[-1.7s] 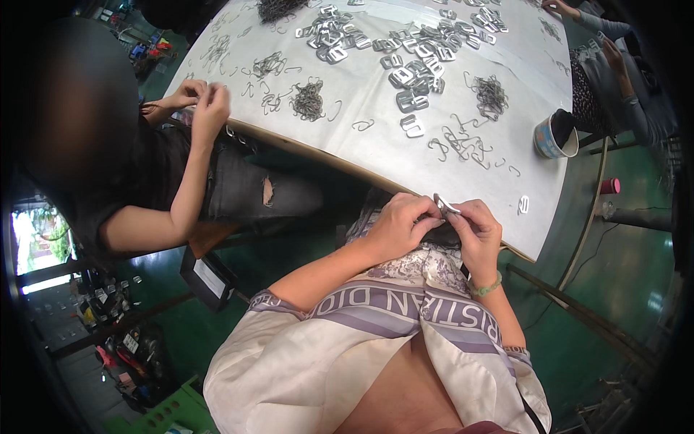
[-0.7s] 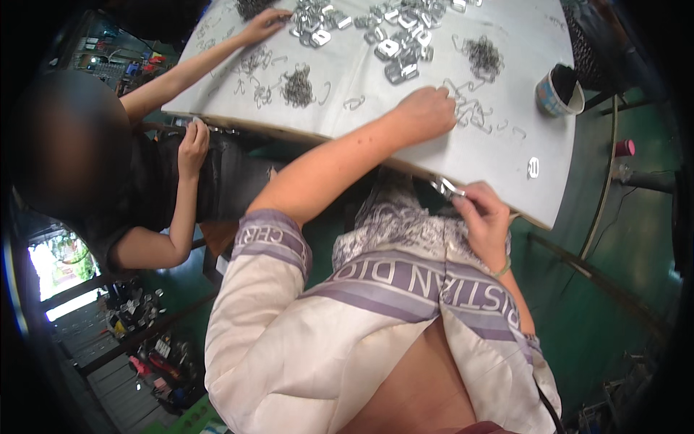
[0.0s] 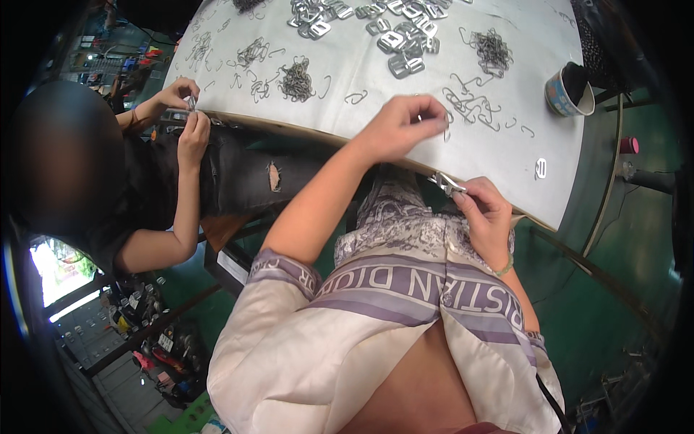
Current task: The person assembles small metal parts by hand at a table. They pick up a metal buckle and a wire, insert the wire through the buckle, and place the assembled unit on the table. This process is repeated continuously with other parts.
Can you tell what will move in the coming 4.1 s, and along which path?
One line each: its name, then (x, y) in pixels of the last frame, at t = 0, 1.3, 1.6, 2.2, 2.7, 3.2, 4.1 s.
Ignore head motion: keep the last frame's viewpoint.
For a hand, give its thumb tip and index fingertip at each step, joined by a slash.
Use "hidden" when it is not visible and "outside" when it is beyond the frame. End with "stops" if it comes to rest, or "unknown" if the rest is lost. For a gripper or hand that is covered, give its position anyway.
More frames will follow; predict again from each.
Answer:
chain of metal buckles and wire hooks: (447, 184) (430, 185) (436, 190) (442, 180) (455, 181) (461, 187) (446, 183)
silver metal buckle: hidden (418, 107) (418, 108) (441, 148) (458, 175) (469, 184) hidden
bent wire hook: hidden hidden hidden hidden hidden (449, 96) (447, 164)
left hand: (443, 127)/(442, 125) (421, 181)/(424, 177) (430, 187)/(434, 182) (436, 179)/(439, 174) (441, 177)/(440, 171) (437, 125)/(437, 122) (441, 172)/(441, 166)
right hand: (456, 196)/(454, 189) (433, 122)/(439, 103) (415, 116)/(429, 103) (457, 154)/(457, 148) (469, 185)/(470, 180) (478, 194)/(479, 189) (452, 193)/(454, 187)

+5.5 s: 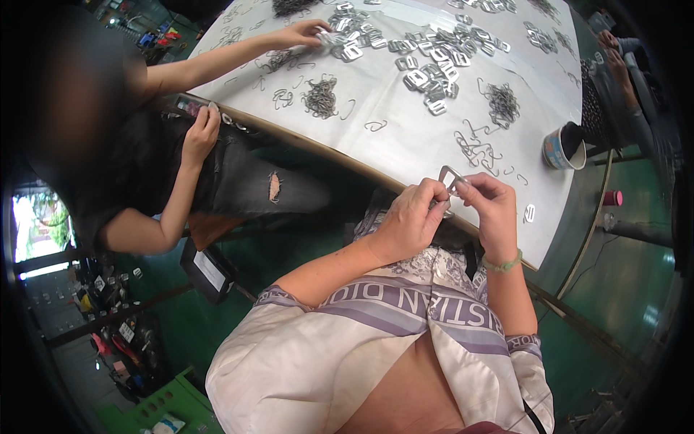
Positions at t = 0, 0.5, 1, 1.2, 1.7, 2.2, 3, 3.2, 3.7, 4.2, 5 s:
chain of metal buckles and wire hooks: (446, 209) (451, 213) (452, 224) (449, 225) (463, 221) (457, 225) (457, 226) (463, 231) (465, 234) (459, 230) (460, 216)
silver metal buckle: (450, 179) (460, 209) (459, 222) (457, 221) hidden hidden hidden hidden hidden hidden hidden
silver metal buckle: hidden hidden hidden hidden hidden hidden hidden hidden (431, 133) (449, 144) (463, 209)
bent wire hook: hidden hidden hidden (475, 131) (466, 210) (464, 211) hidden hidden hidden hidden hidden
left hand: (440, 204)/(440, 196) (445, 203)/(447, 199) (464, 151)/(466, 148) (465, 138)/(466, 134) (453, 220)/(459, 216) (451, 219)/(457, 215) (452, 224)/(457, 220) (457, 226)/(462, 223) (458, 230)/(460, 225) (453, 227)/(456, 221) (448, 227)/(449, 223)
right hand: (459, 184)/(458, 184) (466, 219)/(467, 214) (462, 234)/(462, 229) (462, 234)/(461, 227) (465, 226)/(466, 221) (501, 188)/(509, 165) (508, 173)/(512, 155) (447, 125)/(451, 99) (444, 156)/(441, 138) (451, 148)/(455, 138) (470, 219)/(470, 212)

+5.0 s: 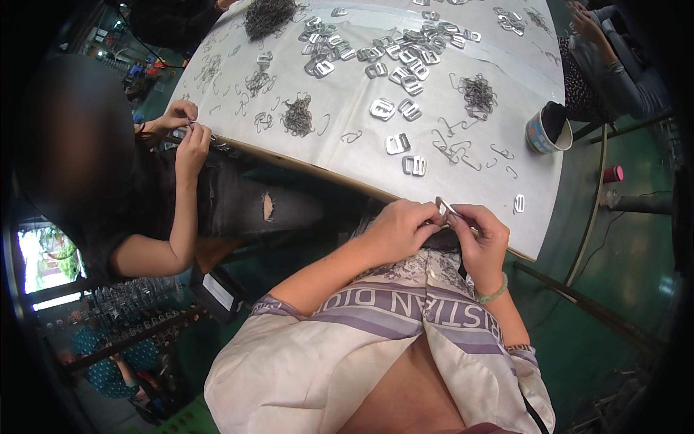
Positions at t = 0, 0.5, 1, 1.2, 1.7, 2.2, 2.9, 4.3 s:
chain of metal buckles and wire hooks: (444, 216) (440, 225) (437, 221) (442, 217) (436, 223) (429, 221) (447, 217) (448, 219)
silver metal buckle: (414, 166) (414, 166) (414, 166) (414, 166) (414, 166) (424, 171) (450, 206) hidden
bent wire hook: hidden hidden (446, 141) (449, 196) (445, 212) hidden hidden hidden
left hand: (433, 229)/(434, 224) (437, 140)/(436, 139) (441, 150)/(442, 149) (439, 208)/(436, 201) (429, 221)/(432, 213) (422, 218)/(424, 211) (434, 226)/(434, 220) (441, 216)/(443, 213)
right hand: (454, 218)/(454, 211) (453, 234)/(453, 225) (455, 228)/(452, 217) (455, 222)/(453, 212) (456, 208)/(459, 194) (430, 178)/(432, 171) (457, 214)/(457, 209) (454, 218)/(453, 210)

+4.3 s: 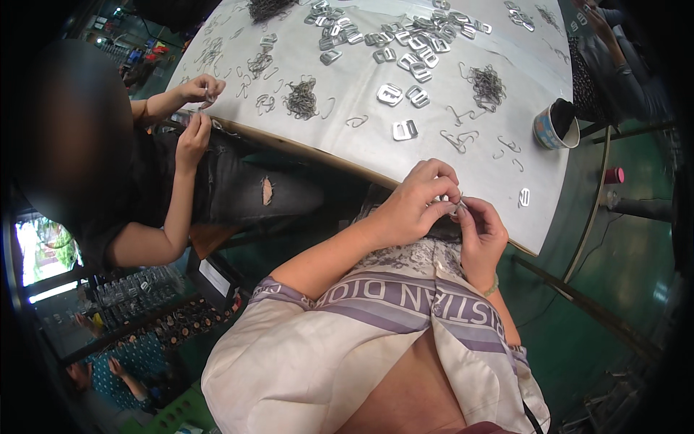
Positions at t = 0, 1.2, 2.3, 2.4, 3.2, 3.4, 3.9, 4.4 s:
silver metal buckle: (404, 130) (397, 127) (452, 188) (452, 188) (454, 210) (456, 214) (458, 203) hidden
bent wire hook: hidden hidden hidden hidden hidden (455, 143) (456, 165) (455, 196)
left hand: (449, 205)/(451, 202) (449, 220)/(448, 215) (442, 212)/(440, 206) (442, 212)/(440, 207) (432, 156)/(436, 152) (438, 143)/(440, 141) (444, 172)/(449, 167) (444, 204)/(444, 201)
right hand: (461, 208)/(460, 200) (418, 135)/(415, 124) (462, 204)/(459, 198) (462, 204)/(459, 199) (460, 223)/(459, 217) (458, 226)/(458, 220) (462, 215)/(460, 212) (458, 212)/(453, 209)

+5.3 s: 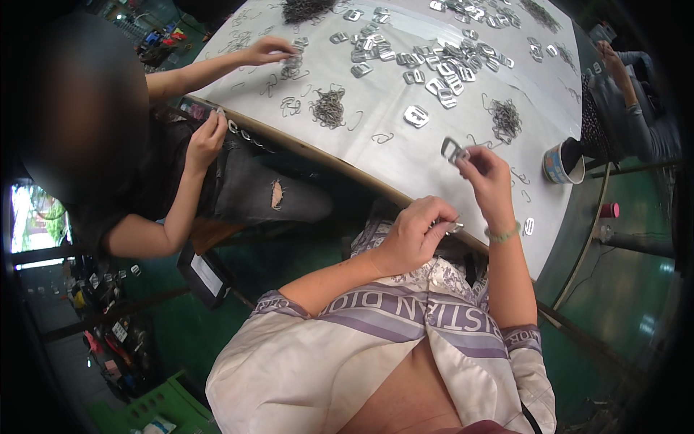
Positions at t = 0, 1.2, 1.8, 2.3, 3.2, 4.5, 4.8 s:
chain of metal buckles and wire hooks: (452, 228) (461, 241) (466, 234) (458, 235) (448, 219) (461, 235) (459, 227)
silver metal buckle: (452, 151) (475, 241) hidden hidden hidden hidden hidden
silver metal buckle: (416, 116) (416, 116) (416, 116) (416, 116) (455, 165) (474, 233) (473, 223)
left hand: (446, 223)/(448, 219) (506, 176)/(506, 175) (457, 232)/(460, 227) (448, 231)/(453, 226) (442, 217)/(443, 212) (472, 167)/(471, 163) (464, 196)/(463, 190)
right hand: (457, 162)/(458, 157) (469, 254)/(472, 249) (468, 242)/(469, 236) (469, 218)/(469, 213) (463, 167)/(459, 166) (482, 241)/(479, 238) (479, 234)/(475, 230)

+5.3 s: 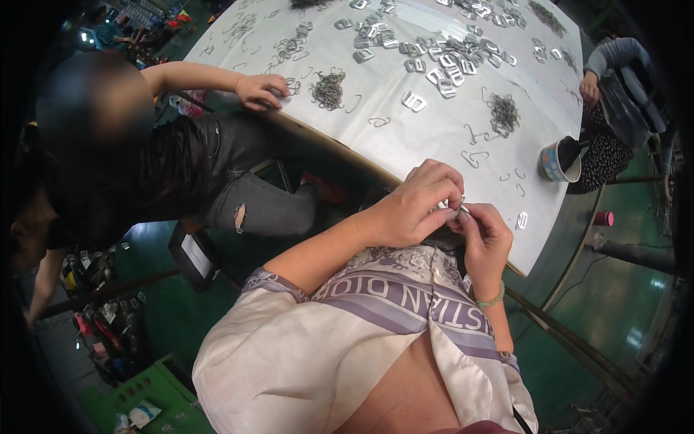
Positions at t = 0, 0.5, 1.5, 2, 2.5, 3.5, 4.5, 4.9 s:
chain of metal buckles and wire hooks: (457, 212) (428, 205) (252, 177) (151, 282) (155, 373) (162, 398) stops
bent wire hook: (462, 201) (456, 191) (92, 156) hidden hidden hidden hidden hidden
left hand: (448, 214)/(449, 206) (441, 203)/(439, 193) (116, 181)/(106, 169) unknown
right hand: (463, 213)/(459, 211) (450, 206)/(447, 203) (398, 188)/(389, 139) (412, 162)/(390, 126) (412, 161)/(389, 125) (413, 153)/(390, 127) (415, 155)/(392, 127) unknown

